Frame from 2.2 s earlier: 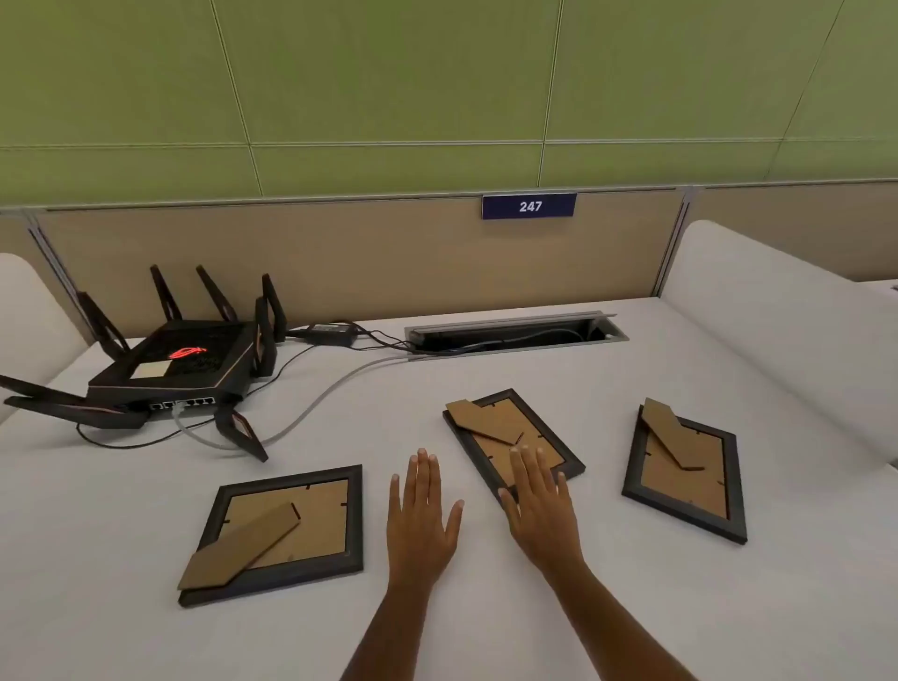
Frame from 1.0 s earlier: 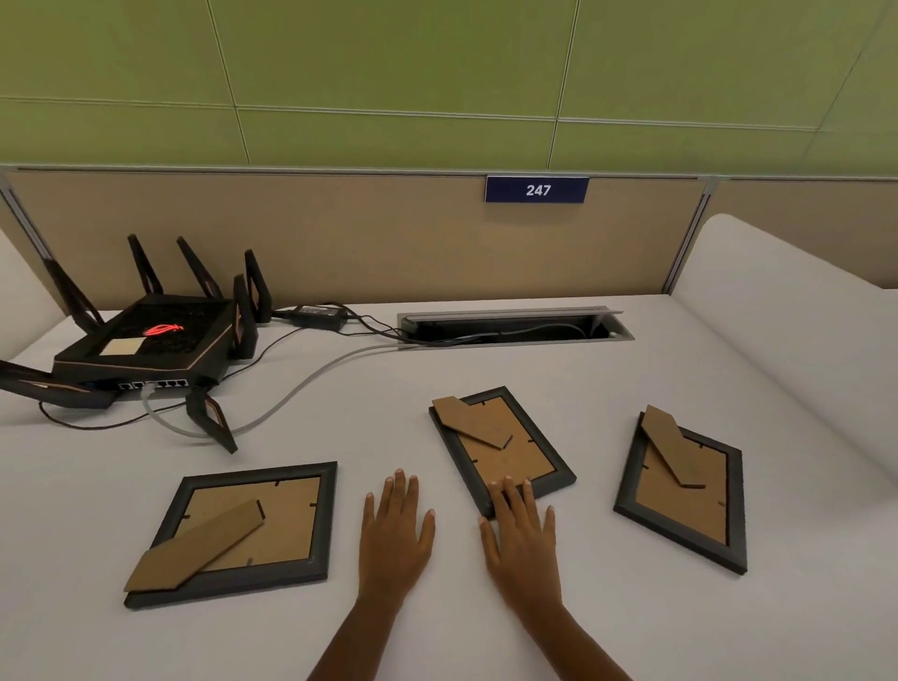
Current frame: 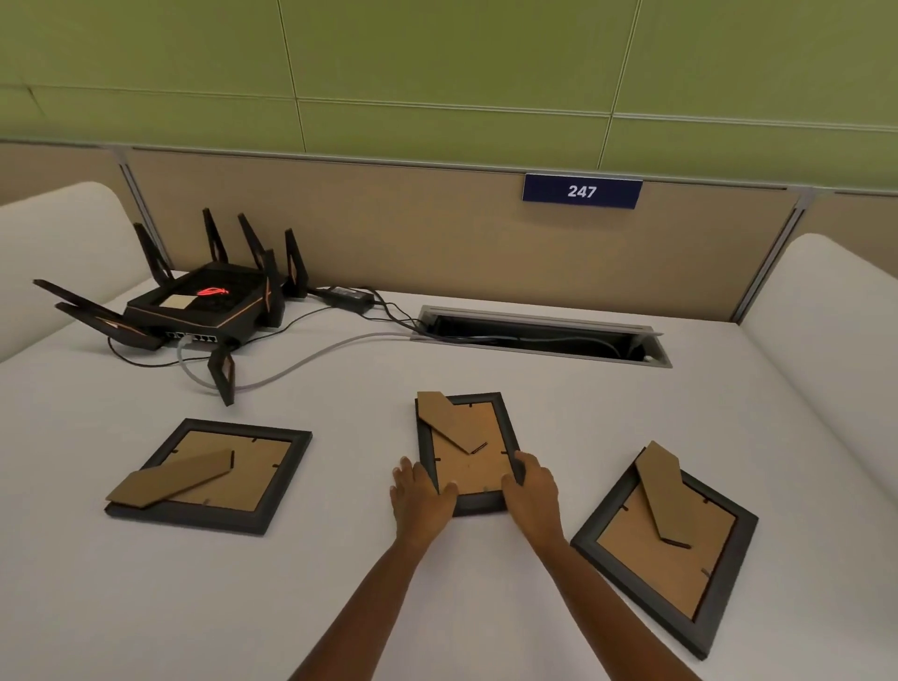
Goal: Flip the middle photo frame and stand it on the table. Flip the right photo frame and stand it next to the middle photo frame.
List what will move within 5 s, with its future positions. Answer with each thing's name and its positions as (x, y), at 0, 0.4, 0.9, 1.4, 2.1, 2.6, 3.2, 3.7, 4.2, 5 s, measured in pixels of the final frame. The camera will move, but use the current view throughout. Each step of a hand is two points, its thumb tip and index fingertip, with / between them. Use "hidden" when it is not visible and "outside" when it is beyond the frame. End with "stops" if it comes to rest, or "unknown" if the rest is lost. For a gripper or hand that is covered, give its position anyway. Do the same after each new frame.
dark wooden photo frame with colorful flower picture: (469, 451) (471, 444) (470, 415) (455, 405) (473, 391) (475, 410) (462, 419) (460, 420) stops
left hand: (450, 478)/(413, 457) (436, 468)/(425, 452) (425, 416)/(434, 416) (399, 389)/(398, 396) (376, 381)/(411, 411) (380, 382)/(407, 386) (383, 385)/(420, 389) (386, 389)/(412, 390) (448, 426)/(438, 383) (600, 517)/(566, 473)
right hand: (508, 474)/(516, 453) (522, 461)/(519, 441) (541, 429)/(519, 408) (501, 419)/(498, 407) (514, 381)/(511, 371) (515, 400)/(508, 389) (500, 406)/(493, 396) (494, 411)/(492, 402) (511, 461)/(527, 439) (679, 528)/(705, 508)

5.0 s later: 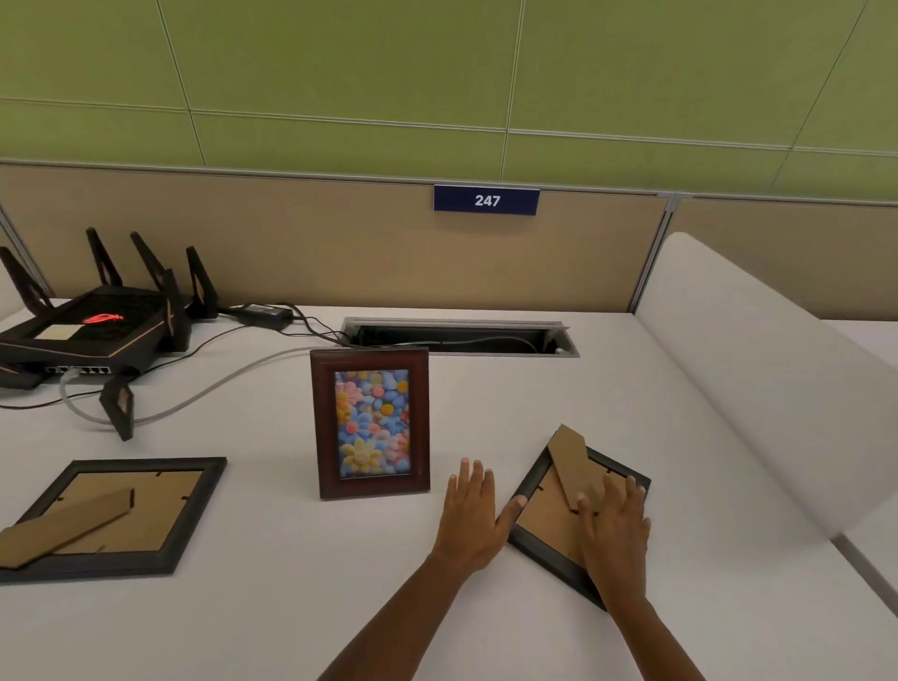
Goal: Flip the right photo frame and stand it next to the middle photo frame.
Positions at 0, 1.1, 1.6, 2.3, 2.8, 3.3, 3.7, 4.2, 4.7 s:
dark wooden photo frame with Happy Birthday picture: (577, 515) (587, 505) (592, 474) (569, 443) (547, 428) (530, 428) stops
left hand: (517, 499)/(486, 464) (545, 482)/(538, 470) (541, 453)/(546, 455) (488, 405)/(512, 442) (465, 391)/(513, 398) (463, 398)/(490, 408) (466, 396)/(487, 407) (492, 401)/(465, 376) (479, 432)/(472, 406)
right hand: (585, 498)/(606, 478) (639, 509)/(635, 486) (625, 504)/(629, 465) (611, 451)/(611, 435) (580, 430)/(579, 413) (563, 424)/(560, 410) (560, 423)/(559, 410) (592, 411)/(602, 390) (511, 419)/(522, 385)

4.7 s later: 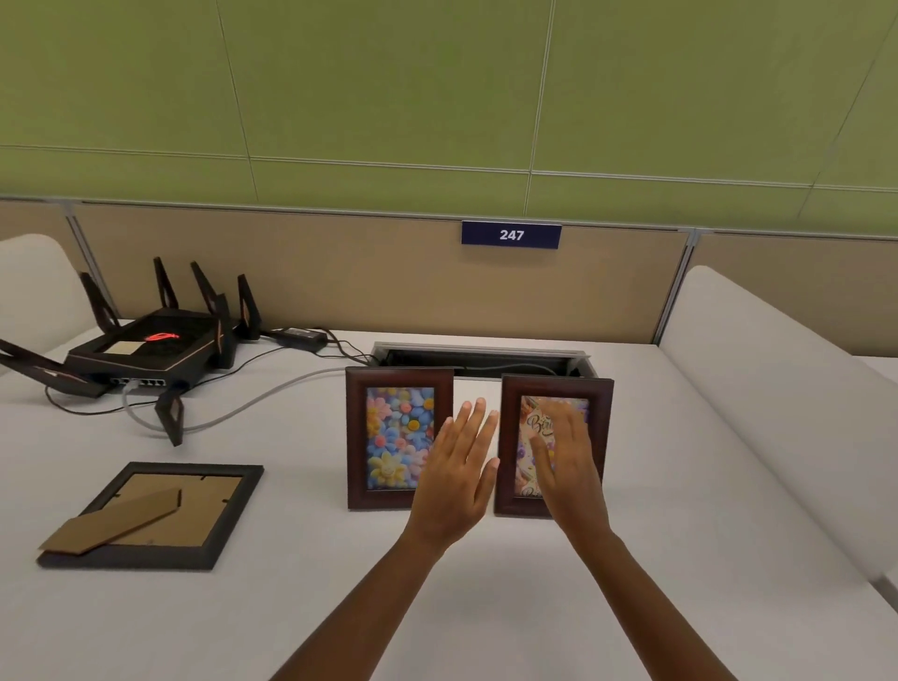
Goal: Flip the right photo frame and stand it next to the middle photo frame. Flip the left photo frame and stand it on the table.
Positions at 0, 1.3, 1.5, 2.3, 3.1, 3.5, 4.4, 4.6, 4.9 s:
dark wooden photo frame with donut picture: (160, 513) (160, 513) (160, 513) (156, 504) (155, 418) (178, 430) (222, 442) stops
left hand: (500, 445)/(494, 423) (133, 502)/(113, 487) (128, 499)/(112, 488) (138, 488)/(119, 489) (119, 446)/(156, 432) (160, 420)/(154, 413) (148, 425)/(194, 436) (159, 428)/(203, 436) (165, 419)/(215, 426)
right hand: (531, 437)/(542, 405) (214, 507)/(259, 481) (202, 503)/(245, 481) (204, 480)/(213, 484) (178, 389)/(176, 397) (215, 387)/(215, 397) (267, 425)/(257, 436) stops

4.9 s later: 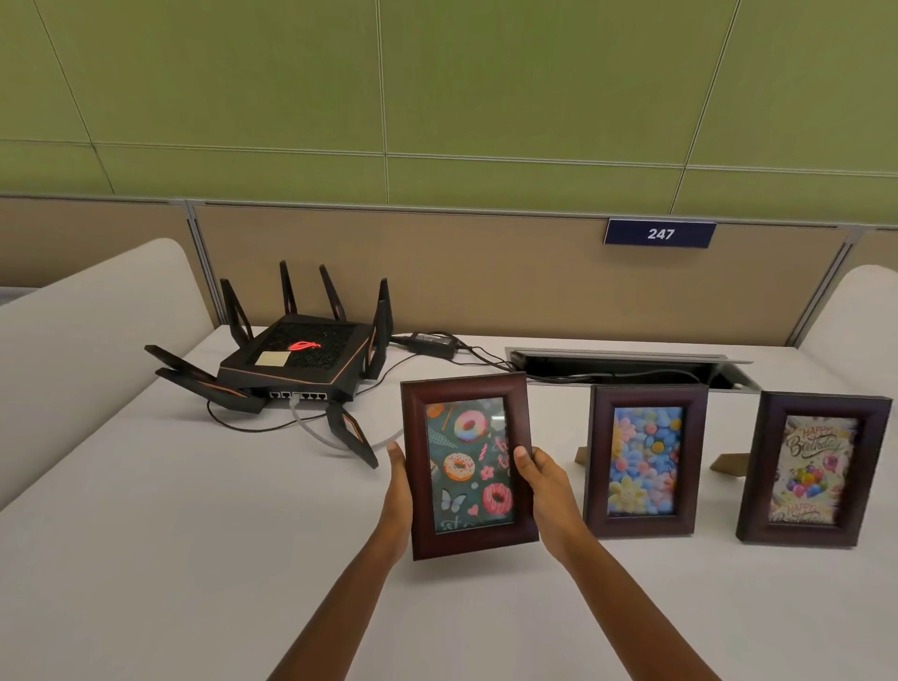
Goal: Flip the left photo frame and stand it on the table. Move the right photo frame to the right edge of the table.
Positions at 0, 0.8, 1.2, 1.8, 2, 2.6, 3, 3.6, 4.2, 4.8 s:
dark wooden photo frame with Happy Birthday picture: (812, 470) (812, 470) (812, 470) (812, 470) (812, 470) (812, 470) (801, 470) (788, 468) (883, 424) (873, 395)
left hand: (394, 443)/(445, 450) (396, 440)/(441, 449) (380, 432)/(368, 423) (628, 451)/(610, 406) (729, 480)/(714, 434) (797, 485)/(743, 437) (760, 496)/(732, 468) (752, 500)/(730, 477) (826, 438)/(808, 426) (824, 410)/(810, 402)
right hand: (515, 449)/(501, 454) (506, 456)/(495, 453) (515, 462)/(526, 437) (651, 452)/(660, 422) (750, 451)/(752, 429) (893, 481)/outside (843, 472)/(822, 471) (816, 477)/(799, 465) outside (892, 407)/(893, 395)

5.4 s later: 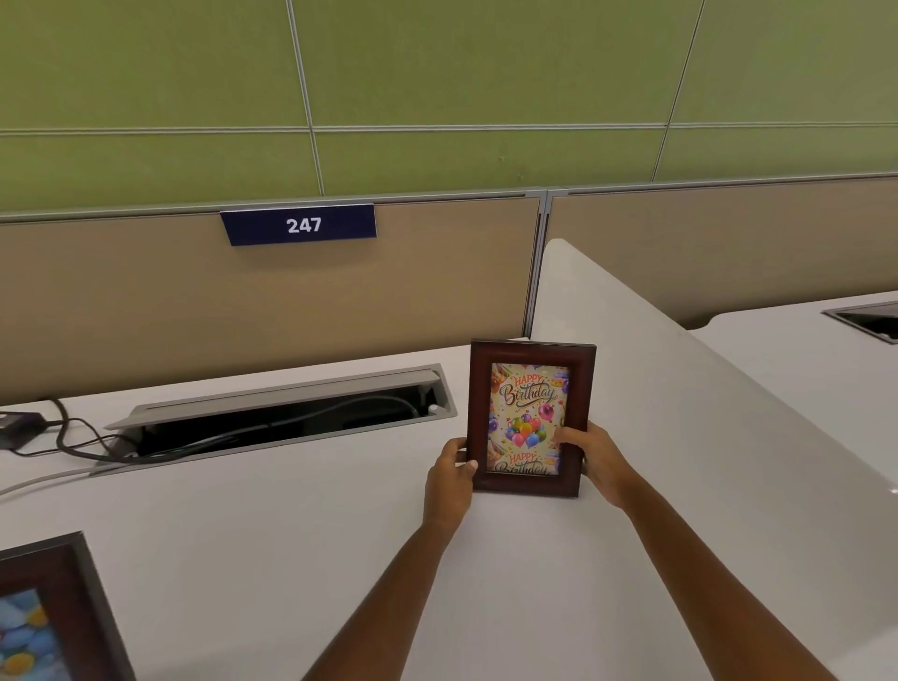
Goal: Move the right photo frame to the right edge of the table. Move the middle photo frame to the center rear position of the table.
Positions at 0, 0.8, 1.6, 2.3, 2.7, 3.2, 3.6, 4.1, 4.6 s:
dark wooden photo frame with colorful flower picture: (17, 649) (17, 649) (17, 649) (48, 650) (102, 526) (138, 465) (135, 469) stops
left hand: (473, 459)/(468, 442) (419, 562)/(383, 500) outside outside (14, 559)/(34, 541) (75, 486)/(87, 479) (82, 491)/(91, 483) (83, 548)/(55, 533) outside/(75, 676)
right hand: (547, 434)/(543, 417) (440, 558)/(459, 501) (93, 651)/(140, 595) (88, 655)/(72, 635) (138, 526)/(142, 508) (172, 459)/(179, 447) (177, 460)/(176, 452) (170, 505)/(235, 465) (184, 616)/(231, 560)

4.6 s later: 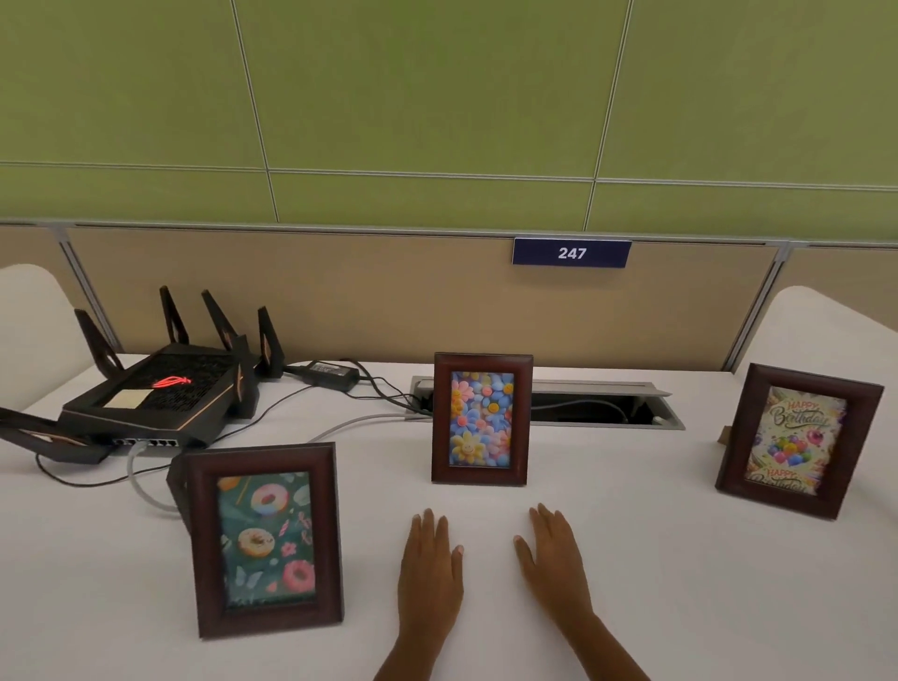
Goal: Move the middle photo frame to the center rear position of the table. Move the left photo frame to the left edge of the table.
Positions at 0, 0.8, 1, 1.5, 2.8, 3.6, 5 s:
dark wooden photo frame with donut picture: (267, 539) (267, 539) (267, 539) (267, 539) (276, 522) (40, 468) (10, 478)
left hand: (448, 522)/(453, 552) (450, 619)/(454, 648) (432, 617)/(432, 577) (299, 585)/(304, 548) (181, 487)/(251, 484) outside outside
right hand: (520, 531)/(538, 501) (507, 601)/(517, 558) (506, 607)/(514, 564) (428, 579)/(439, 553) (300, 529)/(305, 508) (71, 465)/(76, 444) (27, 483)/(54, 464)

